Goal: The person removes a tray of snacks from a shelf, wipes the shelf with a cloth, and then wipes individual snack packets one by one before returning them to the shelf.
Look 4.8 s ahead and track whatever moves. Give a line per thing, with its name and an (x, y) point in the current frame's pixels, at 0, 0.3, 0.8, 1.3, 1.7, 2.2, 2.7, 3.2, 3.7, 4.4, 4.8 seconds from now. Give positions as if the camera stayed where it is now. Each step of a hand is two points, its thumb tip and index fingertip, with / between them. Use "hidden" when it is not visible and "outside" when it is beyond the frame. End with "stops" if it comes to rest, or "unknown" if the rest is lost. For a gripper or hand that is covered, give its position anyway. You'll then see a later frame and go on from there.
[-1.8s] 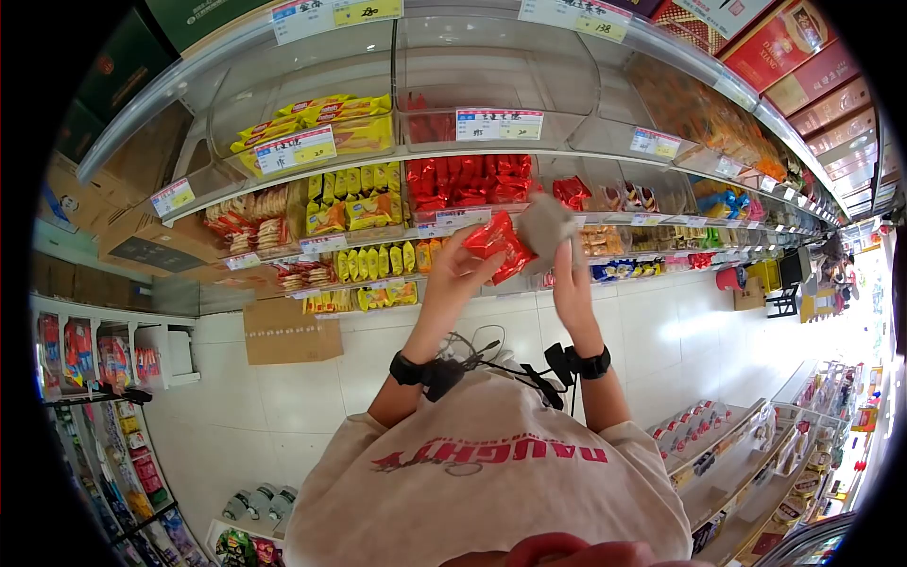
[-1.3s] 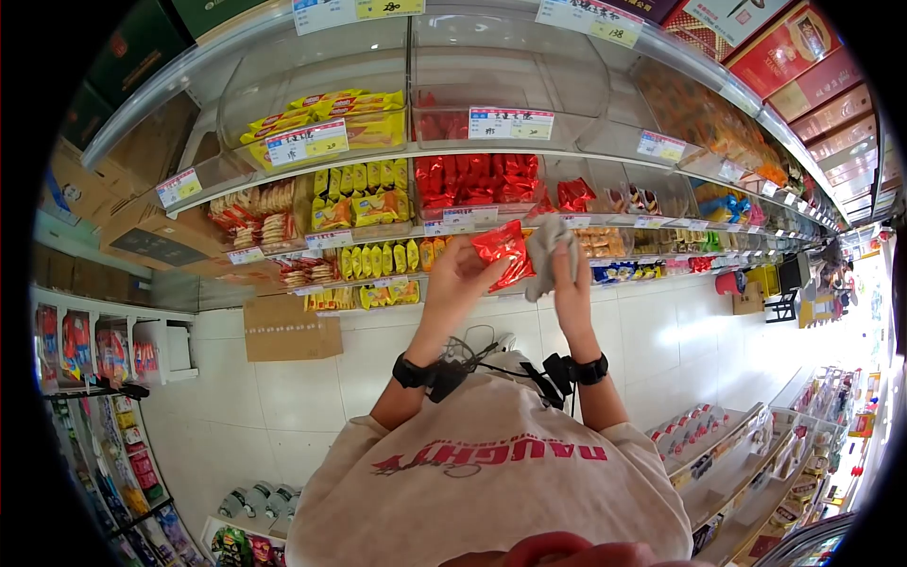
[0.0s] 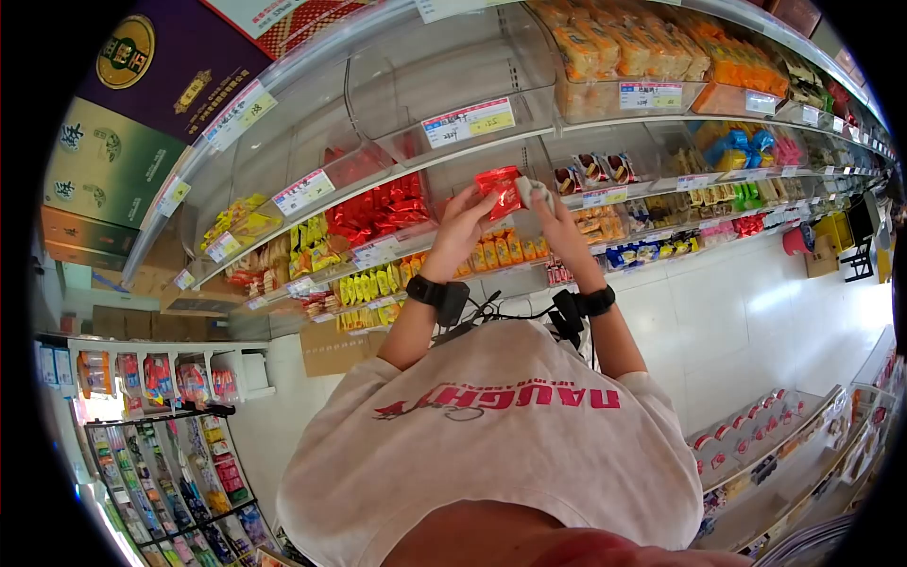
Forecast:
grey cleaning cloth: (531, 191) (523, 196) (499, 201) (476, 200) (401, 243) (433, 210) (360, 243) (324, 260) (344, 266) (411, 243) (455, 237)
red snack packet: (499, 191) (502, 185) (502, 180) (458, 197) hidden hidden hidden hidden hidden hidden hidden
red snack packet: hidden hidden hidden hidden (395, 218) (384, 221) (341, 260) (314, 279) (326, 280) (388, 263) (429, 262)
left hand: (490, 192)/(495, 182) (500, 188)/(500, 184) (486, 193)/(487, 180) (444, 211)/(449, 208) (395, 229)/(383, 213) (371, 229)/(364, 216) (330, 254)/(333, 242) (312, 283)/(314, 263) (308, 273)/(322, 263) (379, 252)/(384, 247) (417, 251)/(421, 249)
right hand: (536, 194)/(530, 196) (517, 195)/(521, 194) (503, 208)/(499, 182) (474, 212)/(471, 189) (400, 253)/(400, 221) (430, 213)/(439, 191) (347, 250)/(355, 234) (318, 264)/(327, 246) (334, 270)/(340, 254) (391, 257)/(398, 244) (437, 238)/(438, 230)

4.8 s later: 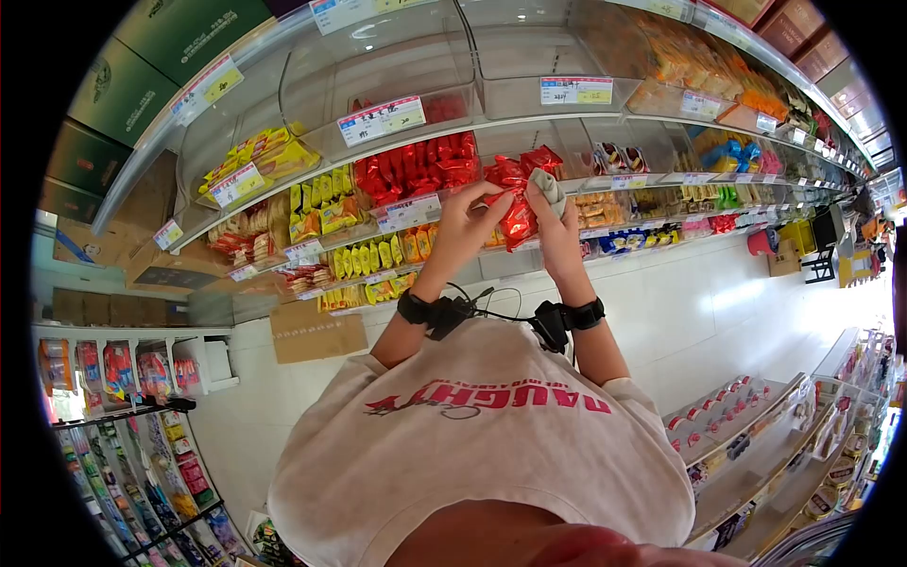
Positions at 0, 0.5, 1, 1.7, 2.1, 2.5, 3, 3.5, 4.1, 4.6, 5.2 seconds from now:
grey cleaning cloth: (547, 191) (551, 190) (548, 200) (559, 202) (555, 213) (547, 216) (547, 208) (536, 209) (517, 202) (441, 210) (451, 198)
red snack packet: (516, 214) (520, 215) (514, 208) (501, 199) (505, 213) (501, 221) (512, 223) (505, 211) (466, 208) (394, 209) (424, 206)
left hand: (507, 201)/(506, 200) (517, 195)/(513, 193) (506, 190)/(512, 189) (498, 195)/(497, 175) (503, 212)/(504, 190) (504, 229)/(502, 200) (514, 233)/(511, 207) (509, 225)/(505, 198) (458, 209)/(458, 193) (385, 220)/(387, 200) (424, 223)/(423, 206)
right hand: (531, 190)/(526, 183) (532, 190)/(527, 188) (528, 200)/(529, 186) (541, 205)/(547, 184) (541, 211)/(543, 197) (534, 220)/(536, 201) (537, 210)/(537, 202) (523, 216)/(525, 205) (507, 208)/(509, 198) (429, 214)/(435, 198) (449, 204)/(451, 197)

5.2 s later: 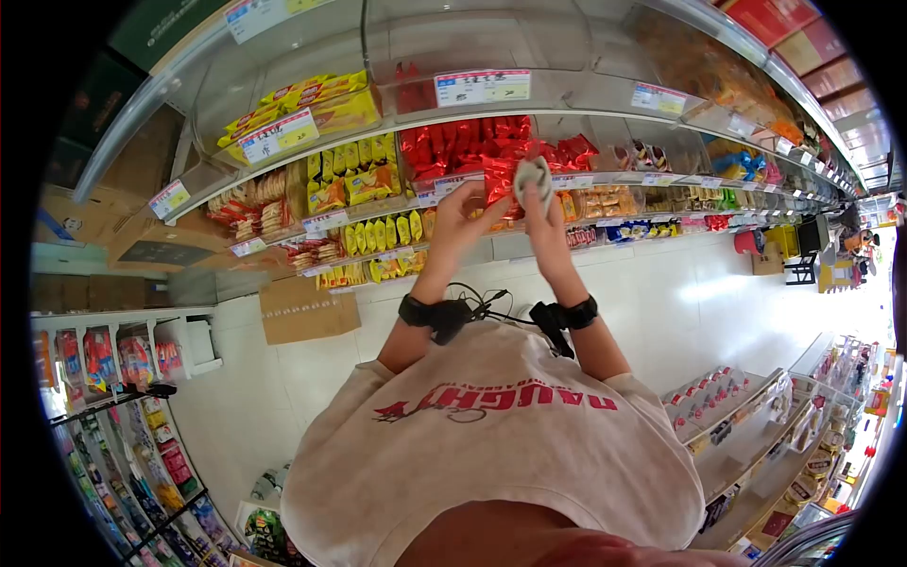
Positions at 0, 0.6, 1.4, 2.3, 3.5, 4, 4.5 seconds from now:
grey cleaning cloth: (533, 180) (629, 207) (658, 225) (642, 222) (635, 228) (651, 237) (651, 238)
red snack packet: (502, 184) (602, 216) (645, 247) (622, 202) (614, 220) (634, 223) (633, 217)
left hand: (503, 203)/(499, 184) (604, 234)/(600, 218) (641, 241)/(634, 241) (618, 206)/(613, 202) (627, 233)/(614, 218) (638, 238)/(630, 216) (627, 230)/(617, 210)
right hand: (534, 186)/(529, 178) (621, 205)/(618, 198) (662, 224)/(646, 217) (639, 219)/(629, 209) (633, 224)/(624, 221) (646, 233)/(636, 221) (639, 242)/(638, 227)

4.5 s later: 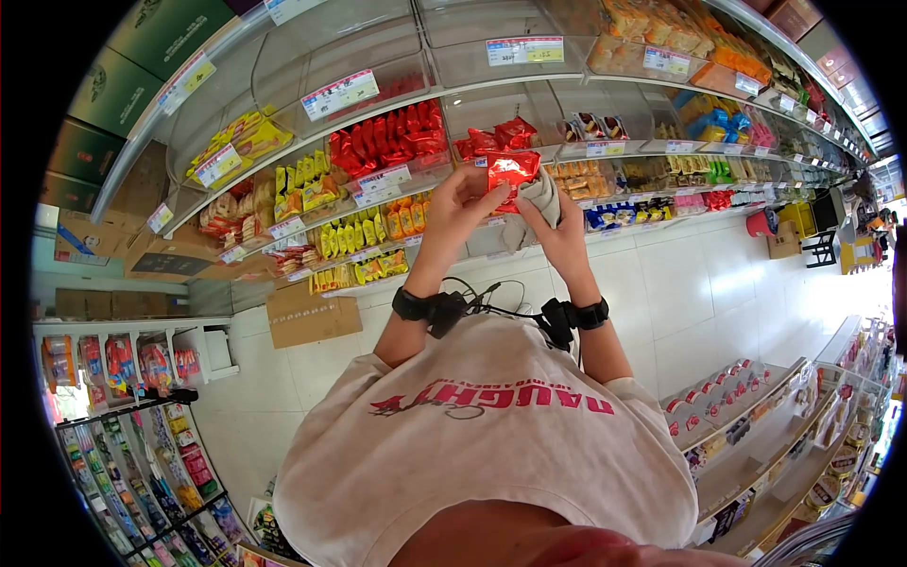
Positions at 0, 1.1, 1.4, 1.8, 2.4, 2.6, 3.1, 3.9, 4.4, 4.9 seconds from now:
grey cleaning cloth: (540, 197) (543, 187) (520, 197) (476, 198) (479, 188) (501, 172) (541, 134) (471, 136) (427, 153) (439, 148)
red snack packet: (512, 177) (509, 196) (488, 198) (444, 175) (449, 208) (464, 193) (507, 145) hidden hidden hidden
left hand: (503, 191)/(494, 174) (526, 199)/(521, 177) (495, 185)/(495, 165) (429, 177)/(448, 170) (430, 191)/(439, 181) (446, 176)/(456, 171) (497, 142)/(501, 145) (412, 132)/(405, 129) (412, 146)/(397, 140) (419, 156)/(420, 139)
right hand: (523, 203)/(524, 188) (531, 195)/(520, 187) (502, 206)/(501, 190) (474, 216)/(479, 170) (461, 193)/(471, 188) (486, 176)/(497, 164) (530, 143)/(537, 134) (470, 145)/(462, 134) (423, 162)/(423, 135) (435, 153)/(439, 140)

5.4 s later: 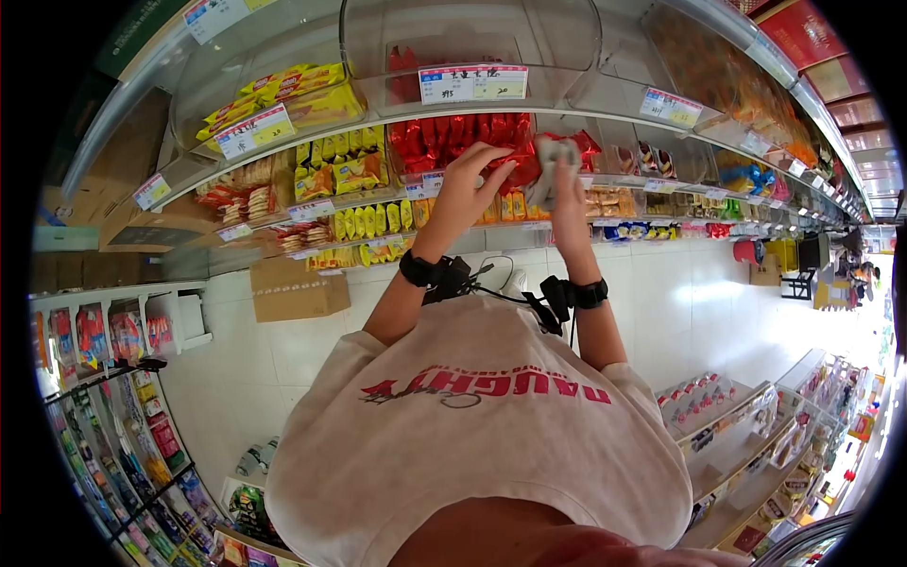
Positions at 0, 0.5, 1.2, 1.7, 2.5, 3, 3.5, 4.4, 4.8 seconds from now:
grey cleaning cloth: (554, 163) (556, 181) (631, 224) (661, 251) (633, 242) (620, 256) (611, 233) (616, 255) (565, 280)
red snack packet: (513, 170) (501, 199) (595, 242) (630, 260) (600, 254) (585, 248) (596, 255) (587, 251) (534, 247)
left hand: (510, 167)/(512, 152) (497, 194)/(502, 178) (615, 251)/(607, 225) (646, 262)/(639, 239) (604, 256)/(595, 239) (581, 251)/(570, 228) (614, 278)/(602, 240) (577, 247)/(571, 247) (538, 233)/(549, 238)
right hand: (557, 166)/(557, 157) (544, 185)/(546, 172) (624, 227)/(628, 217) (653, 256)/(656, 243) (626, 240)/(618, 239) (608, 253)/(599, 249) (616, 245)/(584, 244) (607, 256)/(615, 239) (562, 282)/(560, 242)

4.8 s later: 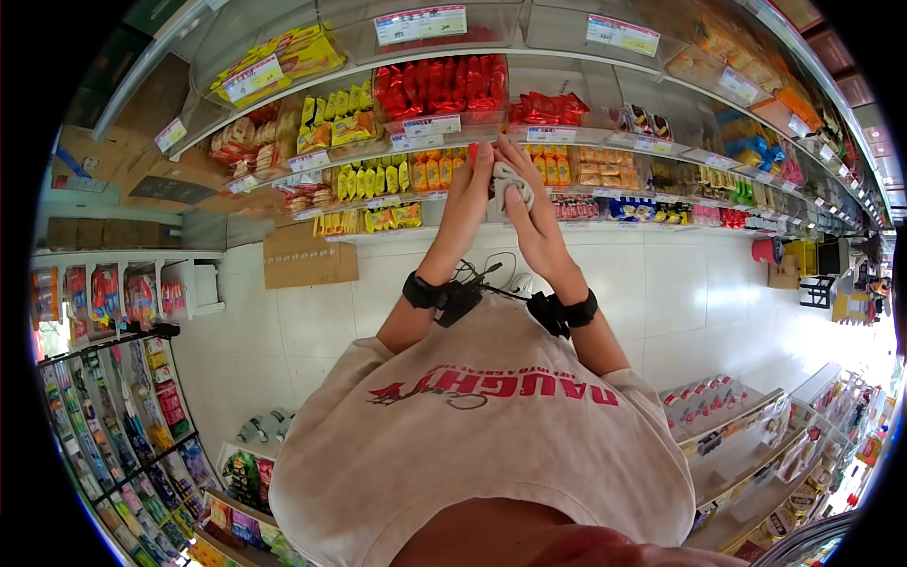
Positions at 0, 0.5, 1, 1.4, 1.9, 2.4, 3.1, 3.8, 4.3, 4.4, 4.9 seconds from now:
grey cleaning cloth: (509, 189) (484, 178) (416, 186) (466, 144) (582, 116) (591, 92) (518, 87) (442, 115) (403, 118) (394, 117) (416, 89)
red snack packet: (479, 159) (446, 186) (387, 180) (409, 155) (555, 127) (565, 96) hidden hidden hidden hidden hidden
left hand: (481, 145)/(503, 160) (441, 162)/(455, 145) (363, 169)/(370, 150) (403, 160)/(402, 140) (552, 122)/(546, 120) (558, 93)/(555, 91) (471, 90)/(467, 73) (432, 127)/(426, 93) (384, 97)/(375, 74) (382, 96)/(375, 76) (350, 100)/(348, 91)
right hand: (504, 189)/(503, 151) (469, 183)/(467, 174) (398, 188)/(401, 183) (445, 151)/(446, 148) (573, 120)/(575, 112) (591, 97)/(596, 79) (517, 93)/(516, 80) (451, 122)/(444, 96) (403, 128)/(401, 98) (392, 131)/(392, 101) (417, 89)/(414, 85)

